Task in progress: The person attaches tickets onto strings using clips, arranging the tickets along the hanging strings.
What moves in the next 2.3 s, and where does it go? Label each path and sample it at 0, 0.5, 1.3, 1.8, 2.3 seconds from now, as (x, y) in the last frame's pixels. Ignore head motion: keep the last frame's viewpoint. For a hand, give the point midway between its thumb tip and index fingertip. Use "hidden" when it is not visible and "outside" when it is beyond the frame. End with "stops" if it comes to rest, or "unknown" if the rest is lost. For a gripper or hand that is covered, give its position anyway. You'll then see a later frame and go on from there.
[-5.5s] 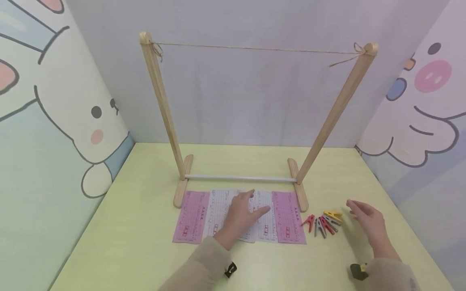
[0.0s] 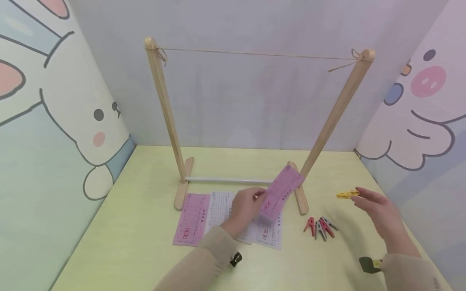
pink paper ticket: (280, 192) (280, 182) (290, 160) (297, 150) (302, 140)
yellow clip: (348, 194) (357, 177) (352, 142) (354, 121) (360, 98)
left hand: (269, 195) (266, 185) (271, 165) (278, 157) (283, 148)
right hand: (357, 193) (372, 176) (363, 139) (364, 117) (374, 91)

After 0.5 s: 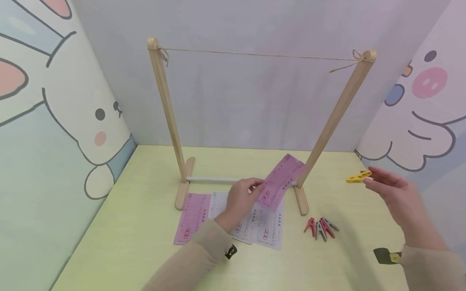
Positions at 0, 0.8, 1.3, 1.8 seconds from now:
pink paper ticket: (281, 182) (291, 160) (298, 151) (303, 140)
yellow clip: (358, 177) (353, 143) (355, 122) (362, 98)
left hand: (266, 185) (272, 165) (279, 158) (284, 148)
right hand: (373, 177) (364, 140) (365, 118) (375, 92)

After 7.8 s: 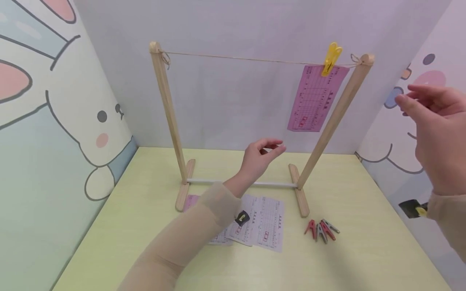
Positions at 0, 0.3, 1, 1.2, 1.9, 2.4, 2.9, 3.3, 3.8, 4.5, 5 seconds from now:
left hand: (286, 145) (282, 155) (272, 170) (270, 172) (265, 187) (261, 199) (263, 210) (263, 218) stops
right hand: (410, 89) (409, 112) (425, 155) (422, 165) (389, 194) (367, 210) (351, 223) (342, 227) (341, 231) (336, 235) (341, 233)

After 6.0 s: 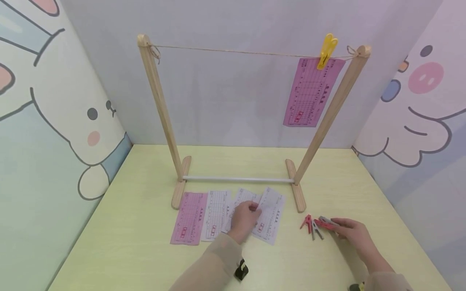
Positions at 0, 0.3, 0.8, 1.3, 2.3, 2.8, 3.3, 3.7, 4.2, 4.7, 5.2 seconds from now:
white paper ticket: (269, 216) (268, 213) (268, 210) (266, 205) (264, 182) (264, 173) (265, 164) (268, 158) (274, 151) (275, 140) (275, 128)
gray clip: (328, 221) (327, 221) (331, 220) (334, 213) (333, 195) (333, 181) (332, 164) (334, 149) (333, 131) (334, 116) (336, 96)
left hand: (261, 211) (261, 209) (262, 206) (260, 200) (253, 181) (253, 173) (254, 162) (257, 157) (260, 150) (261, 140) (260, 128)
right hand: (334, 224) (335, 223) (338, 220) (336, 215) (339, 194) (344, 180) (342, 162) (343, 146) (340, 126) (343, 111) (344, 88)

